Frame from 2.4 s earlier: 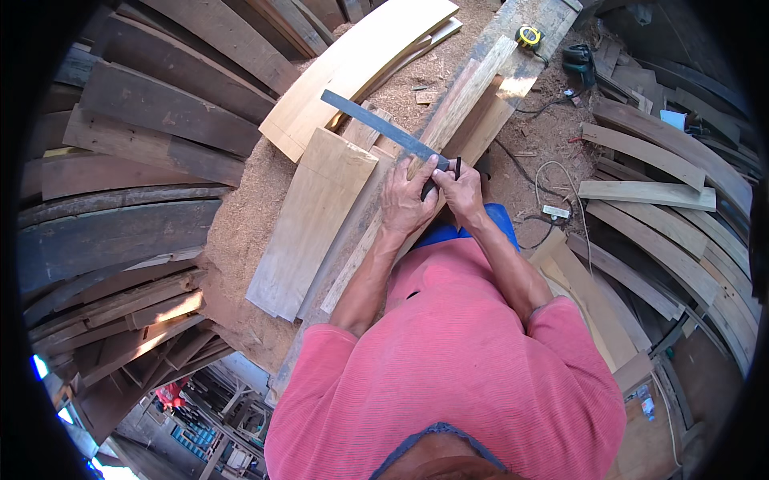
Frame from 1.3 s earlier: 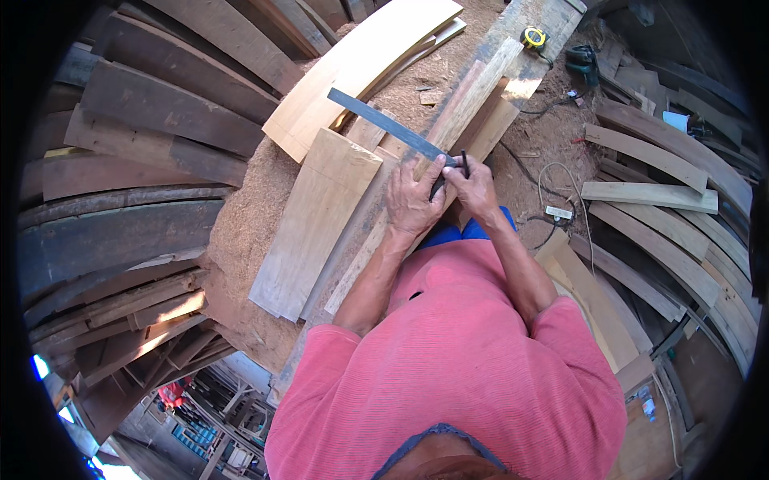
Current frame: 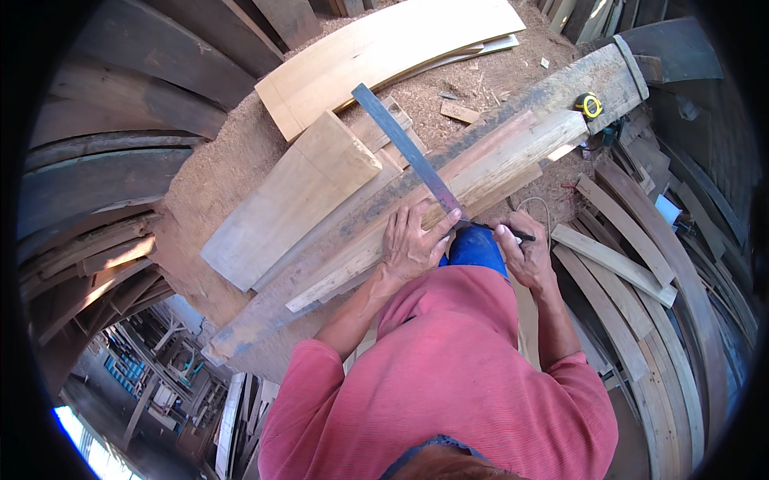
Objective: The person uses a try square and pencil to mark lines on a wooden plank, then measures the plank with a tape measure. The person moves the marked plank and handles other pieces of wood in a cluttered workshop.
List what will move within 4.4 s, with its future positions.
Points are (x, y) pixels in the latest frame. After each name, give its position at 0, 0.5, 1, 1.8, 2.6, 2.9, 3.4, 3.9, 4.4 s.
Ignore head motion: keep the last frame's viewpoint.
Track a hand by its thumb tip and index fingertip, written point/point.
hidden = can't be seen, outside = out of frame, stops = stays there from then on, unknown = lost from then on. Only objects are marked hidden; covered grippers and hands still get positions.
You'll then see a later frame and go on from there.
steel try square with black handle: (413, 156) (414, 158) (415, 160) (414, 157) (416, 154) (418, 154) (418, 154) (417, 156) (608, 181)
black pencil: (509, 232) (505, 222) (499, 220) (495, 217) (497, 222) (495, 219) (484, 227) (472, 221) (576, 241)
long pale wooden plank with knot holes: (435, 204) (436, 204) (432, 209) (430, 207) (431, 208) (430, 207) (430, 207) (432, 202) (419, 186)
left hand: (439, 239)/(461, 212) (441, 245)/(457, 218) (439, 244)/(454, 218) (442, 239)/(458, 218) (447, 242)/(460, 216) (450, 242)/(461, 216) (446, 240)/(462, 215) (444, 241)/(449, 210) (408, 223)/(397, 187)
right hand: (498, 229)/(494, 226) (498, 217)/(495, 217) (492, 217)/(490, 215) (487, 214)/(486, 209) (491, 222)/(489, 214) (489, 218)/(485, 209) (482, 229)/(477, 215) (455, 219)/(449, 217) (588, 226)/(576, 227)

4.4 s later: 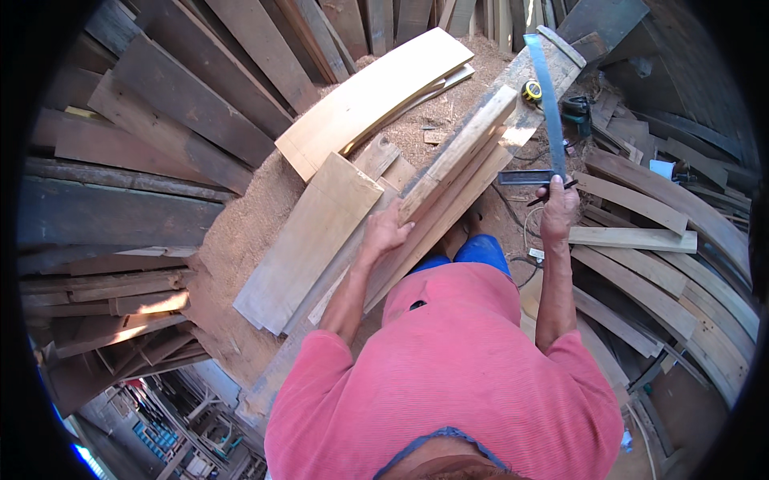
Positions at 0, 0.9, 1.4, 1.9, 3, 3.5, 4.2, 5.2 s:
steel try square with black handle: (555, 130) (547, 98) hidden hidden hidden hidden hidden (435, 203)
black pencil: (553, 192) (548, 161) (528, 167) (508, 172) (519, 159) (516, 155) (561, 182) (463, 212)
long pale wooden plank with knot holes: (415, 198) (235, 130) (223, 244) (318, 227) (398, 264) (399, 251) (395, 220) (407, 245)
left hand: (412, 230)/(397, 204) (251, 194)/(262, 152) (215, 277)/(220, 227) (266, 259)/(277, 231) (392, 285)/(404, 284) (415, 270)/(399, 227) (396, 259)/(383, 213) (427, 217)/(431, 200)
right hand: (557, 174)/(548, 180) (585, 136)/(572, 128) (528, 152)/(527, 163) (493, 171)/(489, 179) (506, 163)/(514, 175) (506, 154)/(508, 170) (548, 173)/(546, 184) (452, 215)/(445, 209)

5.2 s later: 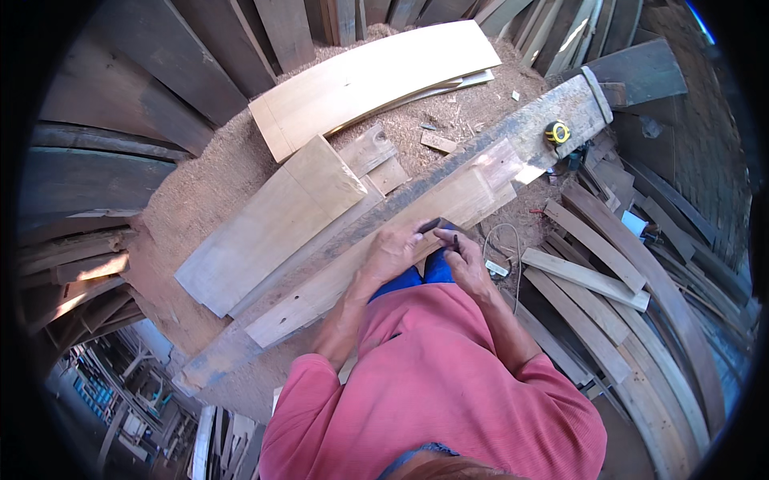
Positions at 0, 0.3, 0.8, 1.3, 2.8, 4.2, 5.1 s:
steel try square with black handle: (430, 226) (447, 222) (452, 198) (454, 196) (451, 228) (439, 207) (439, 207)
black pencil: (457, 244) (494, 215) (470, 212) (468, 212) (493, 218) (451, 223) (455, 220)
left hand: (419, 241)/(427, 222) (412, 210)/(412, 188) (439, 234)/(456, 207) (444, 234)/(461, 204) (423, 242)/(438, 214) stops
right hand: (445, 244)/(438, 234) (486, 213)/(482, 212) (466, 217)/(466, 198) (466, 217)/(466, 198) (487, 218)/(488, 213) (446, 223)/(446, 205) (452, 219)/(450, 202)

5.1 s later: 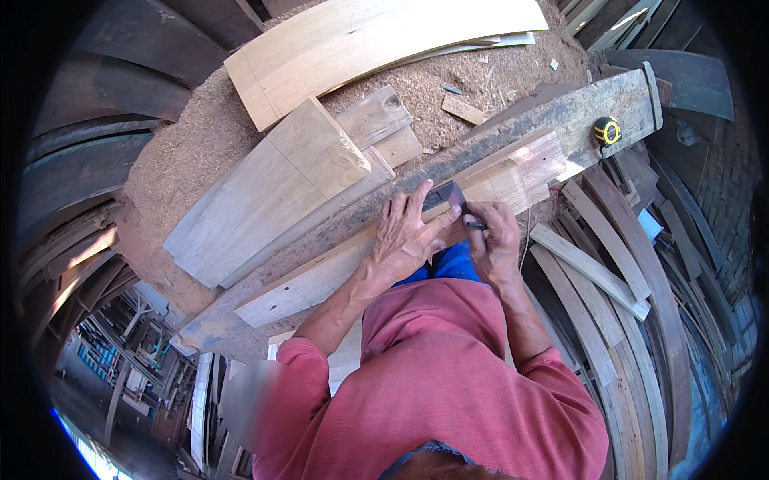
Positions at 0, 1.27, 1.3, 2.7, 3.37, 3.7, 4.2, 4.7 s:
steel try square with black handle: (457, 200) (468, 226) (469, 228) (454, 203) (455, 202) (455, 203) (461, 220) (460, 221)
black pencil: (476, 224) (510, 262) (509, 263) (464, 222) (464, 222) (463, 223) (505, 232) (492, 231)
right hand: (472, 221)/(472, 202) (505, 259)/(501, 251) (506, 259)/(502, 253) (461, 227)/(465, 213) (462, 228)/(465, 213) (463, 227)/(464, 214) (486, 225)/(489, 213) (484, 231)/(485, 215)

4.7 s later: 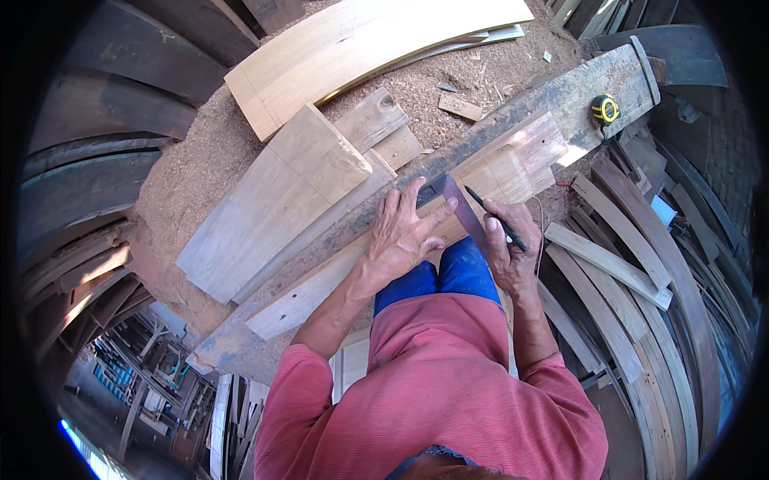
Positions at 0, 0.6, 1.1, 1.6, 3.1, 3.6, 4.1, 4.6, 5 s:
steel try square with black handle: (465, 215) (465, 215) (466, 216) (469, 219) (431, 165) stops
black pencil: (496, 218) (489, 214) (512, 246) (523, 258) (476, 229) (476, 230) (527, 236) (504, 236) (514, 241)
left hand: (436, 245)/(458, 204) (435, 246)/(457, 205) (433, 243)/(451, 203) (434, 229)/(446, 193) (448, 244)/(469, 216) stops
right hand: (488, 219)/(487, 202) (484, 214)/(481, 199) (505, 243)/(501, 234) (509, 248)/(508, 244) (457, 230)/(456, 225) (458, 231)/(456, 220) (511, 229)/(513, 216) (500, 236)/(496, 226) (510, 241)/(506, 231)

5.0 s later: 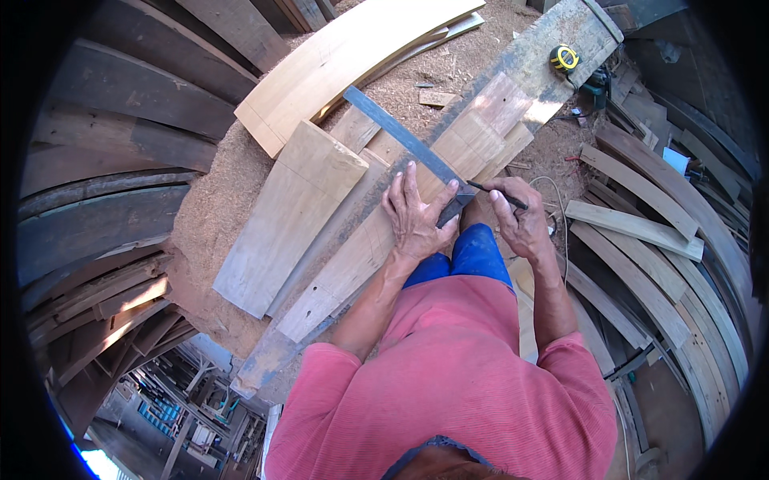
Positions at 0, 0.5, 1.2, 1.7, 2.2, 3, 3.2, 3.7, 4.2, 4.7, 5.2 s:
steel try square with black handle: (416, 145) (417, 143) (418, 144) (492, 126) (502, 109) (412, 157) (408, 149) (414, 139) stops
black pencil: (497, 194) (496, 189) (525, 182) (542, 178) (529, 207) (466, 196) (461, 189) (466, 184) stops
long pale wooden plank with knot holes: (388, 224) (388, 224) (388, 224) (391, 222) (391, 223) (389, 208) stops
left hand: (452, 219)/(458, 185) (455, 218)/(460, 183) (453, 217)/(460, 183) (398, 253)/(380, 209) (387, 256)/(376, 218) (399, 215)/(372, 177) (443, 215)/(420, 159) (446, 196)/(454, 163) stops
right hand: (493, 194)/(489, 187) (491, 189)/(486, 181) (491, 202)/(494, 201) (526, 173)/(514, 183) (529, 174)/(523, 173) (454, 199)/(448, 194) (449, 190)/(446, 186) (449, 181)/(445, 181) stops

